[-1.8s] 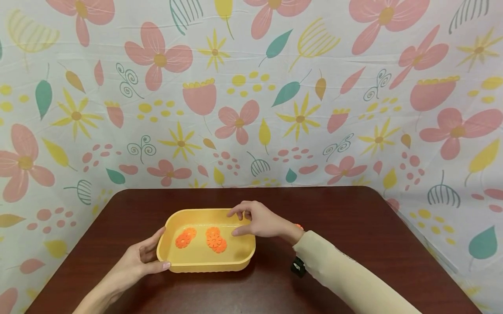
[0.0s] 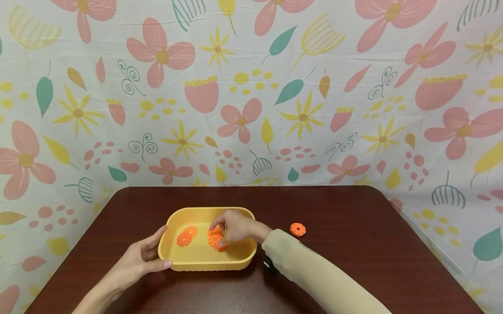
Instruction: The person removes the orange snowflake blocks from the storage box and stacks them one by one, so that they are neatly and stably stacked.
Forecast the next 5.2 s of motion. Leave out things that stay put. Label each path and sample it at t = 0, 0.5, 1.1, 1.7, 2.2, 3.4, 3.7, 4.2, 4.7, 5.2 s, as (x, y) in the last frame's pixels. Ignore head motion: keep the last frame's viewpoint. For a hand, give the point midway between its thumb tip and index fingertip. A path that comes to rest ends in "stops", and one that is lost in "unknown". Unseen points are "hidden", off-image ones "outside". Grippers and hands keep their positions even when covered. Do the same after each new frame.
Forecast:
orange snowflake block: (216, 240) (216, 240) (213, 241) (213, 243) (212, 245) (219, 236) (225, 232) (239, 228) (256, 224) (273, 222)
right hand: (224, 240) (224, 240) (221, 243) (221, 245) (221, 245) (226, 237) (233, 232) (246, 229) (264, 225) (282, 223)

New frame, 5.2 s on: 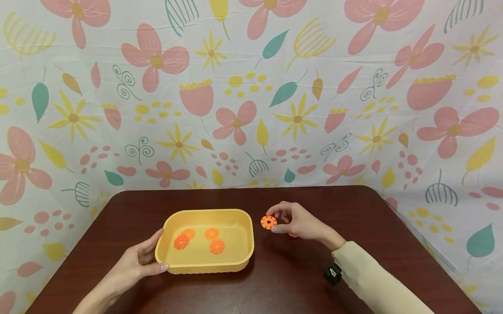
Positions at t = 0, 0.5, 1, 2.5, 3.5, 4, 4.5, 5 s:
orange snowflake block: (269, 222) (287, 222) (295, 225) (295, 228) stops
right hand: (278, 223) (295, 223) (304, 225) stops

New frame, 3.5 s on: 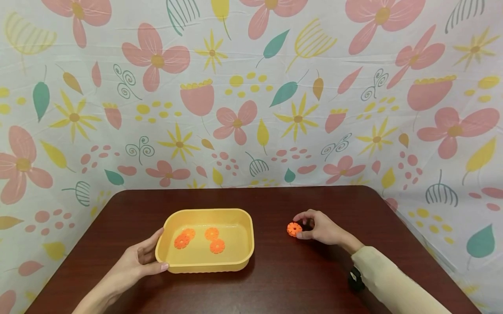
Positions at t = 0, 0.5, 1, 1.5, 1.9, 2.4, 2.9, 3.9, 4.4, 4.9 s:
right hand: (303, 228) (303, 230) (304, 229) (304, 227) (295, 226) (277, 226) (257, 227) (226, 236) (224, 242) (225, 245)

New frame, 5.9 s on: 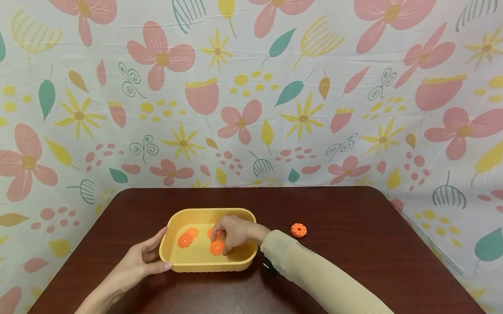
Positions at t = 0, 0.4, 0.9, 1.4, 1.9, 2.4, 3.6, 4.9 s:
orange snowflake block: (217, 248) (217, 249) (217, 249) (217, 248) (214, 248) (215, 245) (239, 230) (277, 226)
right hand: (227, 249) (227, 249) (225, 249) (226, 250) (223, 251) (224, 245) (247, 231) (285, 227)

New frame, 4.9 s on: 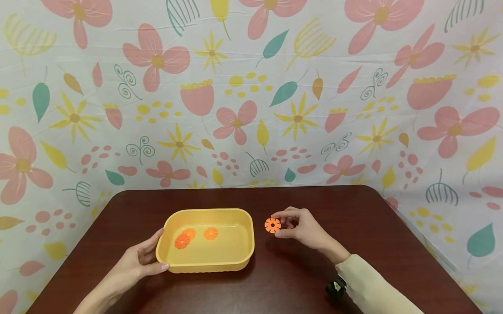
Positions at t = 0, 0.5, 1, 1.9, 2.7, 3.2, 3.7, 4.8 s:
orange snowflake block: (273, 225) (289, 222) (298, 224) (296, 226) stops
right hand: (281, 226) (297, 223) (307, 225) (305, 226) (305, 227) (305, 226) (305, 227) (281, 223)

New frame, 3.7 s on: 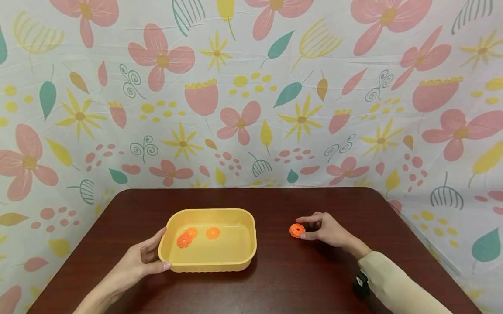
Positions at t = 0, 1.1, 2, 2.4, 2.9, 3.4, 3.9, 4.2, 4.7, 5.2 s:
light orange snowflake block: (213, 233) (213, 233) (213, 233) (213, 233) (213, 233) (213, 233) (213, 233) (212, 236) (210, 241) (209, 243)
right hand: (307, 228) (284, 224) (238, 226) (226, 228) (220, 232) (221, 234) (221, 233) (221, 237) (218, 242) (219, 243)

